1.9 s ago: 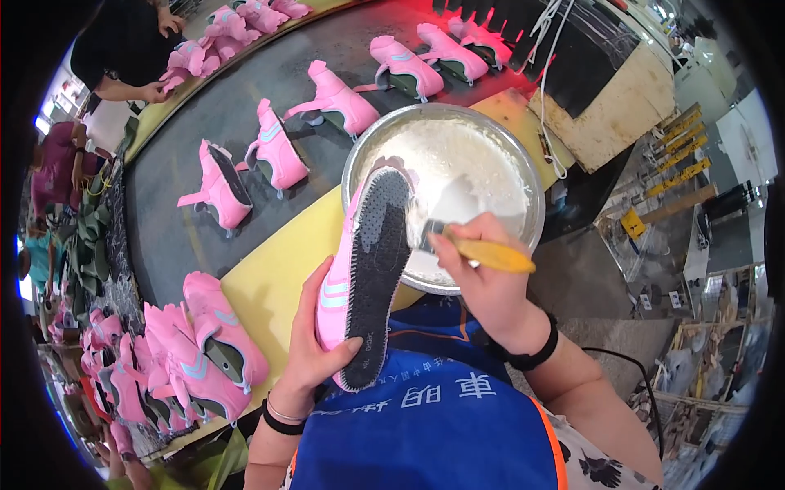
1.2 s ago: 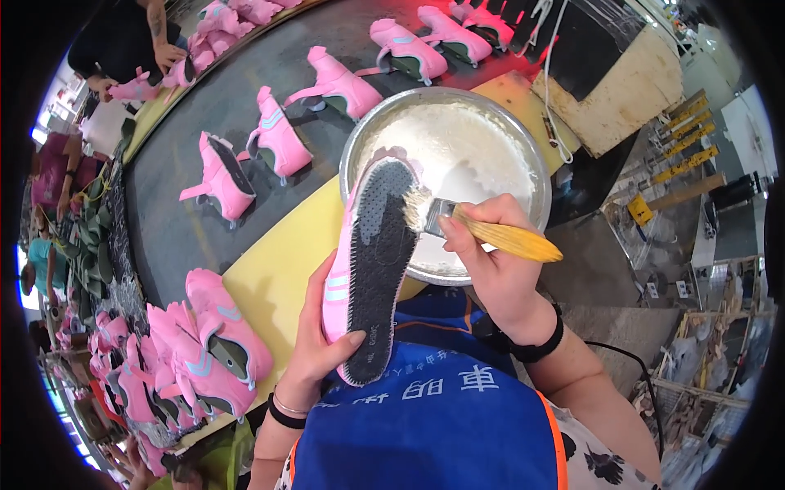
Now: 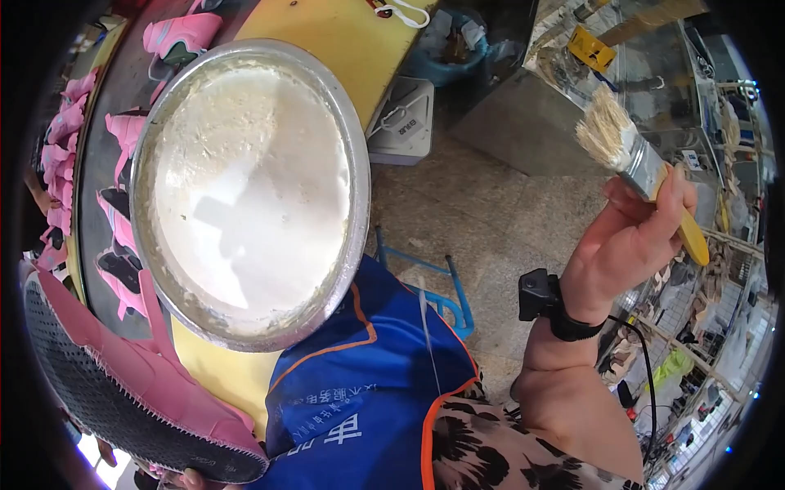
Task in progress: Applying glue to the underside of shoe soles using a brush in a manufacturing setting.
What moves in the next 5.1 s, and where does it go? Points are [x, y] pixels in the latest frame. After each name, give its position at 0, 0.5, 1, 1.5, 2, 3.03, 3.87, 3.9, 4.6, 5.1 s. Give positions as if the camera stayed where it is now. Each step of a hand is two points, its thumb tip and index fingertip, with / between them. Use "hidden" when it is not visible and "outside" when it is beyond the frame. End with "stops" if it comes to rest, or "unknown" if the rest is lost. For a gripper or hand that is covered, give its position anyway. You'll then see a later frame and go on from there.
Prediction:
yellow-handled glue brush: [650, 175] [671, 199] [674, 247] [678, 253] [565, 271] [205, 415] [174, 461] [178, 459] [95, 275] [346, 71]
pink shoe with black underside: [135, 392] [143, 395] [150, 405] [151, 403] [170, 385] [230, 330] [254, 351] [254, 352] [223, 340] [140, 302]
left hand: [177, 440]/[168, 409] [178, 456]/[167, 422] [189, 468]/[175, 429] [193, 473]/[182, 436] [215, 471]/[200, 422] [224, 439]/[190, 363] [223, 456]/[212, 375] [224, 456]/[213, 376] [207, 445]/[195, 377] [137, 317]/[129, 332]
right hand: [679, 177]/[665, 181] [703, 200]/[686, 196] [714, 250]/[696, 237] [707, 255]/[695, 245] [579, 251]/[583, 253] [192, 407]/[200, 408] [173, 448]/[151, 452] [184, 452]/[163, 456] [97, 279]/[89, 262] [332, 38]/[346, 47]

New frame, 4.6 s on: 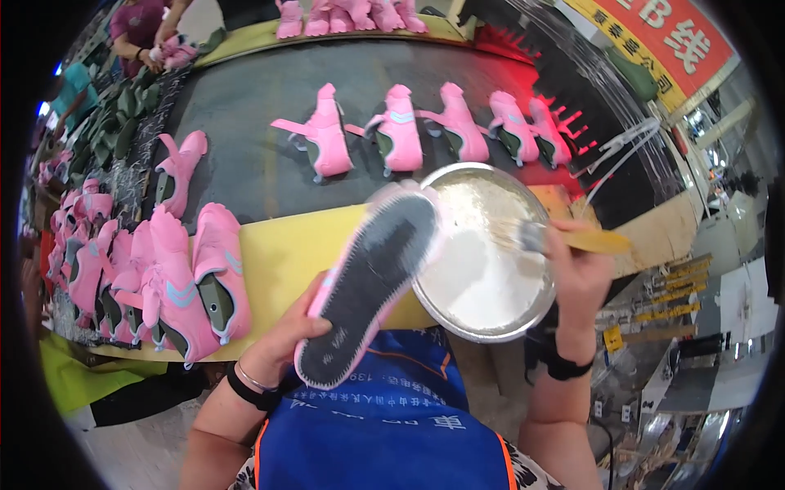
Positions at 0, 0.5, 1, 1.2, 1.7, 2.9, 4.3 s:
yellow-handled glue brush: [558, 239] [588, 285] [592, 287] [601, 292] [599, 303] [564, 288] [505, 318]
pink shoe with black underside: [370, 282] [262, 149] [270, 153] [288, 148] stops
pink shoe with black underside: [179, 174] [179, 174] [179, 174] [180, 165] [199, 165] [316, 290] [447, 333]
left hand: [329, 318]/[351, 272] [277, 158]/[240, 143] [271, 146]/[243, 142] [194, 153]/[180, 162] [209, 173]/[196, 179] [277, 308]/[257, 282] [405, 349]/[406, 314]
right hand: [550, 235]/[553, 227] [597, 278]/[592, 280] [601, 280]/[593, 283] [610, 283]/[603, 285] [600, 296]/[599, 296] [560, 280]/[557, 279] [496, 323]/[500, 310]

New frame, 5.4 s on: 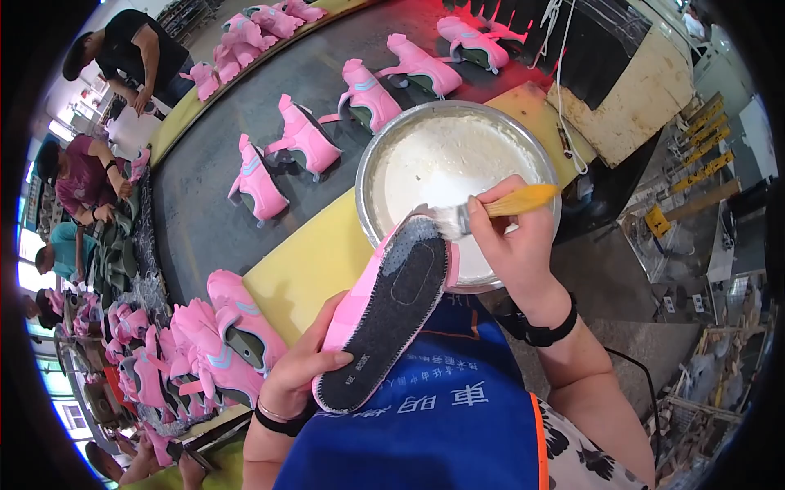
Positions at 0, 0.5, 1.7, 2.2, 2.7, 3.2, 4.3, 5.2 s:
yellow-handled glue brush: [485, 209] [475, 201] [440, 275] [458, 191] [529, 216] [519, 233] [529, 226] [528, 199]
pink shoe with black underside: [383, 309] [381, 295] [361, 284] [369, 299] [244, 292] [216, 235] [229, 206] [229, 206]
left hand: [351, 357]/[365, 293] [361, 351]/[348, 277] [350, 340]/[335, 271] [350, 354]/[344, 281] [219, 320]/[272, 280] [208, 236]/[226, 228] [275, 274]/[256, 255] [310, 264]/[280, 239]
right hand: [466, 208]/[479, 207] [463, 195]/[478, 203] [418, 272]/[441, 278] [441, 190]/[457, 196] [529, 204]/[532, 213] [518, 223]/[523, 230] [533, 214]/[534, 226] [540, 198]/[543, 190]

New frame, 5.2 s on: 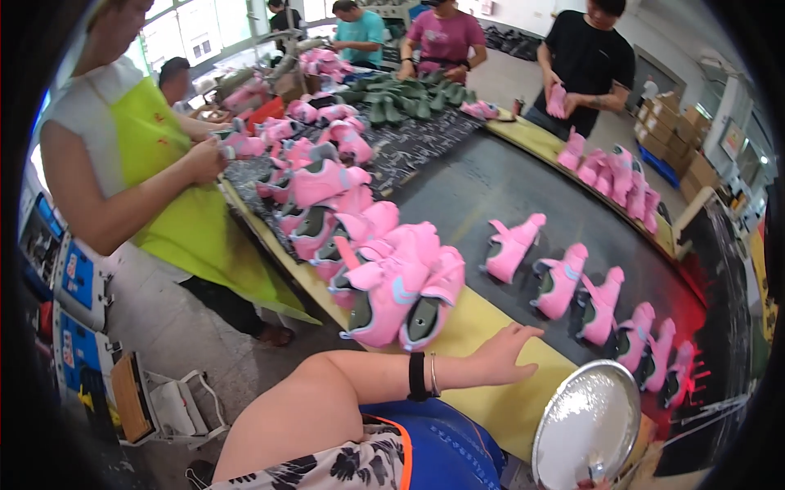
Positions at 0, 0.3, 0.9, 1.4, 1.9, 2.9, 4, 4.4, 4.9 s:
yellow-handled glue brush: [597, 475] [597, 476] [598, 477] [598, 479] [604, 474] [609, 488] outside stops
pink shoe with blue stripes: [435, 298] [435, 298] [454, 299] [482, 344] [482, 361] [489, 347] stops
left hand: [531, 367]/[537, 331] [450, 332]/[455, 293] [453, 330]/[444, 286] [452, 368]/[467, 327] [452, 363]/[454, 344] [466, 381]/[481, 337] [475, 376]/[475, 331] stops
right hand: [604, 481]/[603, 480] [612, 475]/[616, 472] [602, 478]/[620, 472] [612, 484]/[612, 477] [618, 476]/[614, 469] [619, 489]/[613, 487] outside/[611, 486] outside outside

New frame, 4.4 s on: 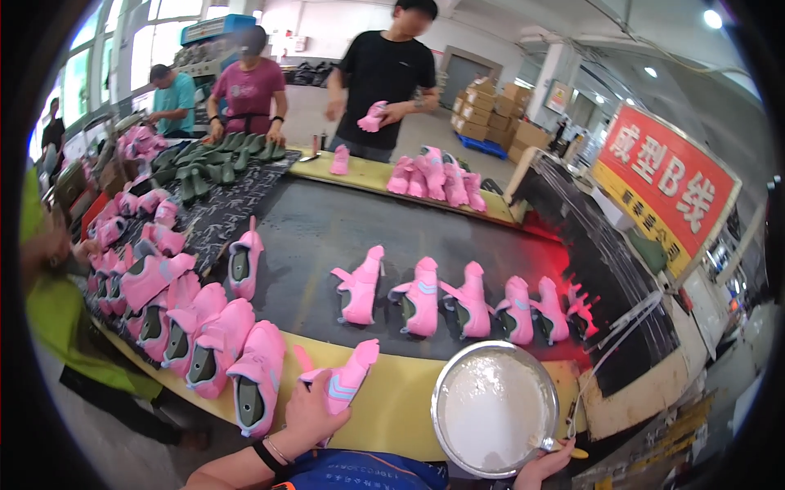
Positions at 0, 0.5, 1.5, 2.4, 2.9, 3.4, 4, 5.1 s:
pink shoe with blue stripes: [343, 382] [344, 381] [343, 382] [342, 385] [345, 384] [348, 380] [348, 383] [303, 378]
left hand: [348, 412]/[326, 373] [346, 412]/[324, 373] [346, 412]/[326, 373] [346, 412]/[325, 374] [348, 412]/[326, 374] [349, 412]/[328, 373] [350, 411]/[329, 373] [309, 401]/[282, 364]

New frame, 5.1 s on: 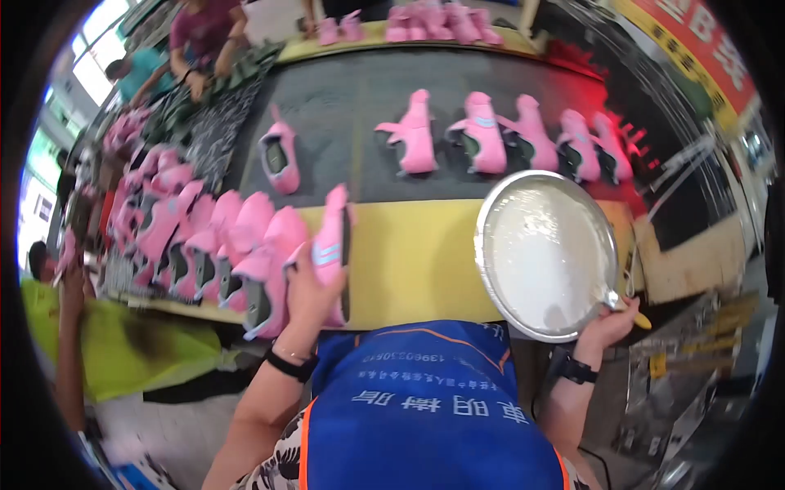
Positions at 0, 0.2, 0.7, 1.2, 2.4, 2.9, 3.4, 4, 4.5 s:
yellow-handled glue brush: [623, 307] [611, 311] [615, 309] [613, 311] [623, 319] [673, 301] [633, 260] stops
pink shoe with raised strap: [280, 156] [280, 156] [280, 156] [284, 158] [362, 248] [384, 245] stops
left hand: [341, 275]/[305, 244] [336, 283]/[299, 244] [262, 131]/[246, 134] [293, 164]/[283, 171] [358, 295]/[337, 261] [423, 333]/[425, 316] [401, 330]/[403, 312] [413, 338]/[416, 317] [414, 341]/[418, 317]
right hand: [633, 296]/[621, 294] [628, 305]/[613, 304] [634, 305]/[619, 304] [632, 306]/[617, 307] [644, 318]/[628, 311] [682, 302]/[681, 300] [648, 256]/[640, 257] [620, 248]/[627, 254] [627, 250]/[627, 257]

